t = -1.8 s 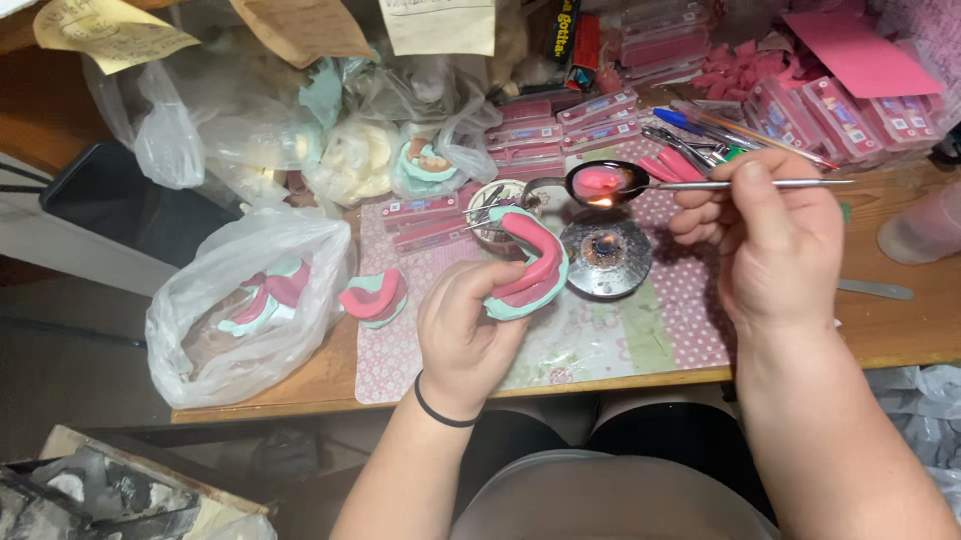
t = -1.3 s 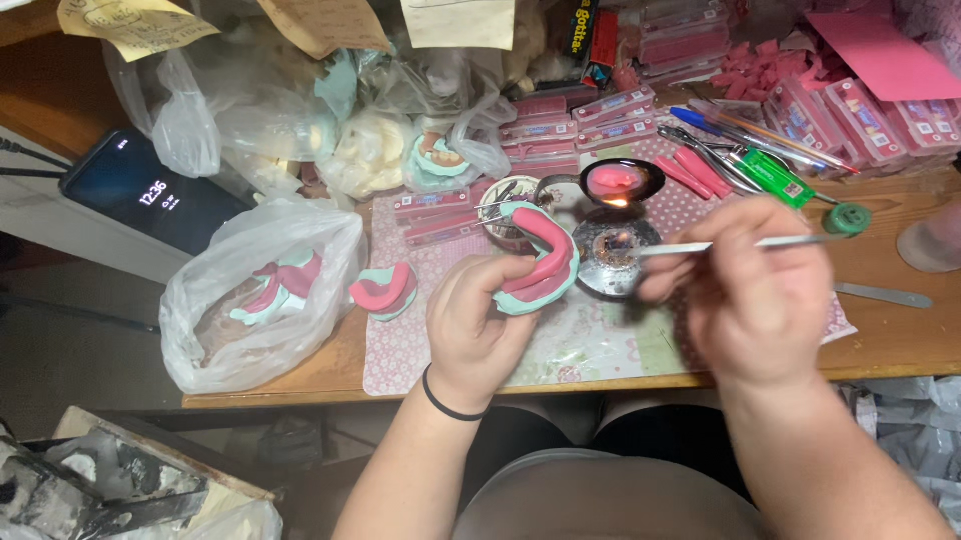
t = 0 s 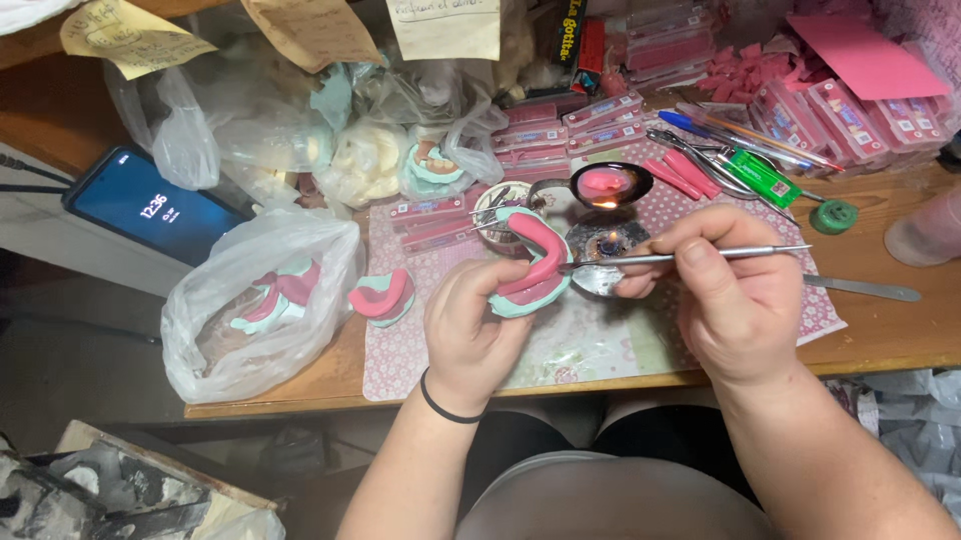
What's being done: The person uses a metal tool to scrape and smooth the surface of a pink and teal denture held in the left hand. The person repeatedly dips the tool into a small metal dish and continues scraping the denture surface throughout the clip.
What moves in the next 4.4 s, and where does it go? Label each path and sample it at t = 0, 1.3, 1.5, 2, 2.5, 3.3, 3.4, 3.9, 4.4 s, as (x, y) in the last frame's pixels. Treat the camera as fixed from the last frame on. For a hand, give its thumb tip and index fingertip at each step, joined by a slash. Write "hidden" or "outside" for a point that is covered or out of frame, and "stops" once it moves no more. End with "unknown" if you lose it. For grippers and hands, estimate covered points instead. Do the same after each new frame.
teal dental cast with pink wax rim: (538, 261) (468, 302) (462, 298) (491, 232) (515, 255) (535, 273) (533, 272) (522, 257) (529, 260)
metal wax spatula tool: (688, 256) (545, 289) (564, 282) (732, 190) (715, 185) (678, 256) (677, 255) (717, 190) (659, 239)
left hand: (535, 295)/(520, 272) (494, 347)/(463, 247) (483, 331)/(450, 256) (503, 277)/(456, 184) (516, 297)/(478, 221) (514, 305)/(522, 253) (511, 304)/(517, 252) (509, 296)/(486, 229) (503, 296)/(506, 240)
right hand: (686, 241)/(664, 245) (512, 315)/(500, 301) (526, 345)/(519, 303) (730, 176)/(702, 180) (716, 164)/(707, 178) (675, 247)/(663, 250) (675, 247)/(657, 251) (717, 169)/(697, 179) (654, 227)/(631, 234)

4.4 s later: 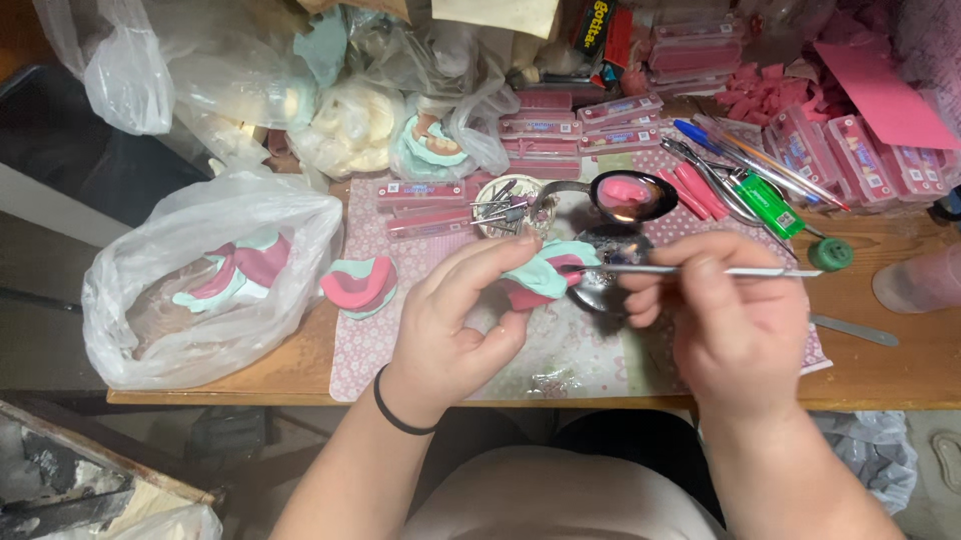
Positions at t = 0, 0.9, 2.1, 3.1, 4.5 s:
metal wax spatula tool: (694, 270) (754, 218) (706, 282) (665, 291) (670, 289)
left hand: (509, 307)/(526, 250) (511, 307)/(510, 231) (508, 308)/(531, 249) (508, 315)/(528, 256) (511, 317)/(538, 254)
right hand: (692, 257)/(660, 258) (771, 191)/(731, 201) (675, 269)/(648, 268) (634, 285)/(610, 283) (644, 281)/(619, 278)

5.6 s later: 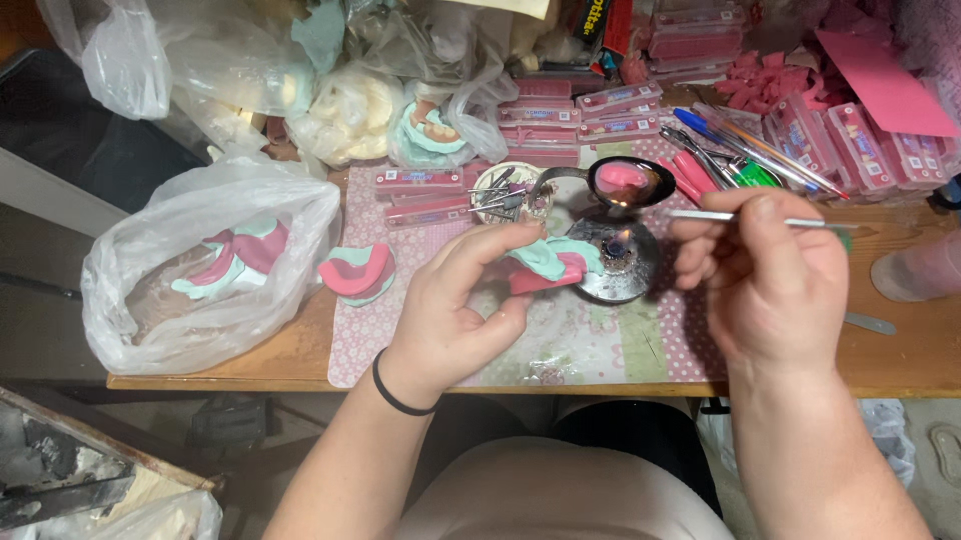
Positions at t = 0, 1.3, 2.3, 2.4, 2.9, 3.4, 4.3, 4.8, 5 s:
metal wax spatula tool: (746, 219) (755, 206) (667, 324) (683, 302) (753, 211) (698, 255) (692, 304) (763, 271) (771, 232)
left hand: (512, 298)/(531, 234) (535, 303)/(507, 246) (539, 300)/(529, 242) (540, 300)/(530, 240) (536, 294)/(525, 228) (541, 295)/(540, 236) (539, 294)/(535, 232) (543, 292)/(524, 226) (539, 294)/(514, 220)
right hand: (759, 198)/(711, 203) (773, 179)/(721, 189) (632, 309)/(615, 298) (666, 285)/(646, 283) (759, 187)/(725, 194) (695, 242)/(665, 246) (668, 292)/(648, 282) (734, 249)/(706, 241) (761, 213)/(741, 208)

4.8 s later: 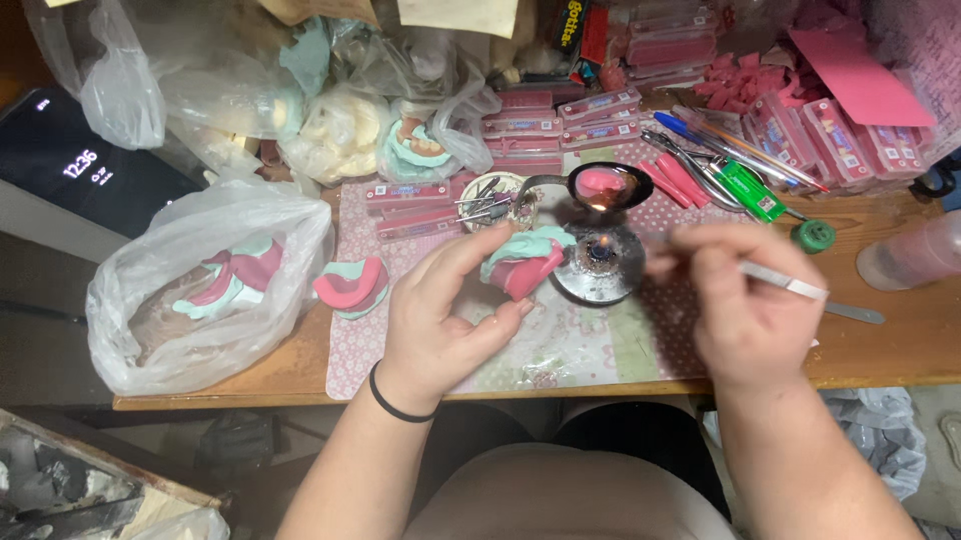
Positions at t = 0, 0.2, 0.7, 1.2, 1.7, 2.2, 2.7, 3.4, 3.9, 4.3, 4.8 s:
teal dental cast with pink wax rim: (527, 261) (522, 258) (512, 253) (487, 246) (485, 242) (520, 273) (519, 283) (514, 289) (514, 287) (516, 286) (508, 287)
metal wax spatula tool: (736, 266) (743, 228) (740, 245) (638, 309) (620, 311) (638, 317) (630, 332) (618, 324) (617, 333) (618, 334) (608, 351)
left hand: (527, 296)/(504, 233) (524, 298)/(495, 228) (517, 299)/(469, 226) (503, 291)/(431, 203) (504, 289)/(440, 188) (521, 319)/(487, 243) (515, 324)/(489, 245) (508, 325)/(489, 249) (499, 321)/(487, 254) (499, 318)/(487, 252) (494, 320)/(480, 239)
right hand: (705, 246)/(682, 239) (732, 210)/(714, 206) (743, 230)/(726, 225) (610, 327)/(599, 300) (593, 349)/(583, 318) (569, 341)/(598, 328) (562, 344)/(588, 347) (561, 334)/(577, 338) (566, 345)/(584, 337) (570, 347)/(586, 342) (572, 375)/(576, 367)

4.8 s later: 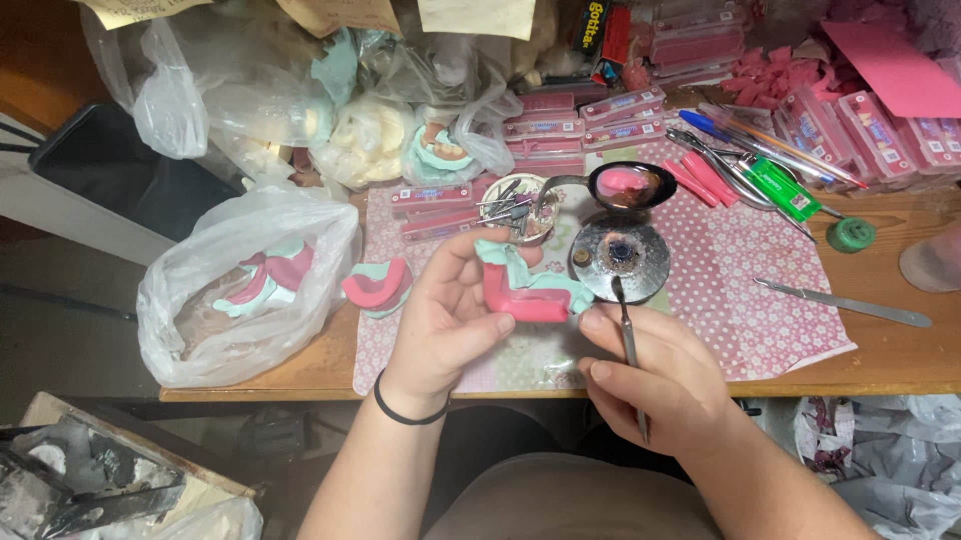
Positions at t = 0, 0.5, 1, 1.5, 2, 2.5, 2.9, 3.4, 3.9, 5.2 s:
teal dental cast with pink wax rim: (529, 288) (536, 288) (513, 271) (516, 273) (520, 274) (506, 254) (506, 258) (547, 259) (559, 279) (556, 271)
metal wax spatula tool: (631, 353) (635, 334) (622, 313) (623, 318) (628, 325) (769, 241) (759, 227) (742, 227) (690, 291) (696, 280)
left hand: (515, 320)/(501, 240) (526, 344)/(501, 217) (522, 321)/(484, 229) (535, 328)/(488, 226) (536, 326)/(486, 218) (479, 284)/(461, 201) (472, 278)/(467, 209) (559, 315)/(529, 222) (562, 331)/(551, 244) (559, 323)/(543, 243)
right hand: (594, 376)/(597, 368) (590, 356)/(604, 345) (574, 344)/(594, 320) (571, 339)/(585, 328) (578, 342)/(588, 332) (767, 230)/(744, 200) (763, 209)/(728, 208) (736, 214)/(719, 209) (677, 287)/(660, 279) (673, 274)/(658, 271)

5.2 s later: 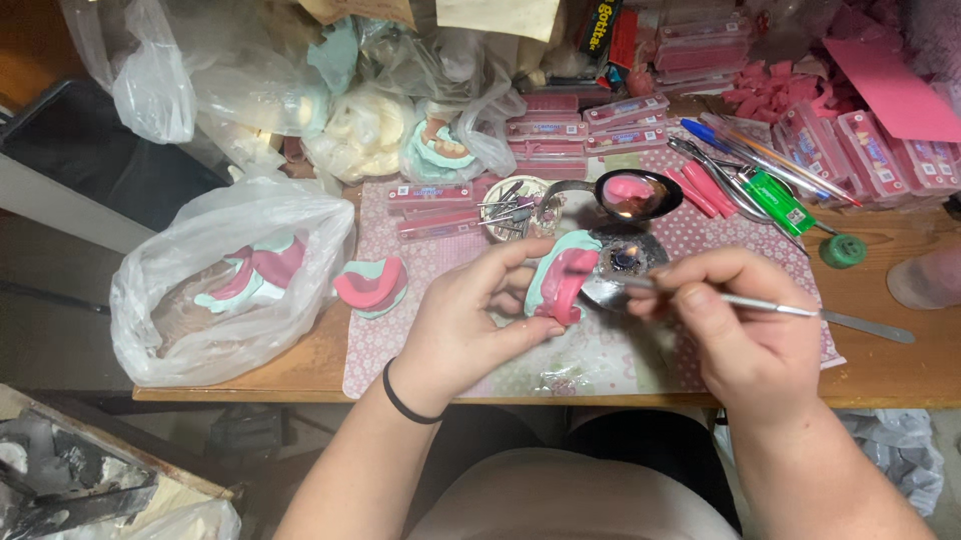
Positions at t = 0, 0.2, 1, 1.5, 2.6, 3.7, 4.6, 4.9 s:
teal dental cast with pink wax rim: (562, 278) (559, 278) (555, 276) (550, 274) (553, 275) (548, 271) (535, 263) (531, 261)
metal wax spatula tool: (706, 294) (766, 232) (705, 272) (756, 224) (664, 303) (675, 295) (770, 253) (815, 263)
left hand: (563, 331)/(549, 249) (561, 330)/(547, 240) (551, 332)/(544, 232) (556, 332)/(541, 228) (558, 330)/(542, 224) (555, 326)/(537, 224) (549, 322)/(512, 206) (545, 320)/(509, 204)
right hand: (683, 287)/(666, 282) (765, 216)/(748, 215) (691, 261)/(677, 260) (758, 206)/(743, 212) (657, 303)/(640, 294) (667, 295)/(642, 283) (767, 243)/(764, 235) (793, 273)/(778, 246)

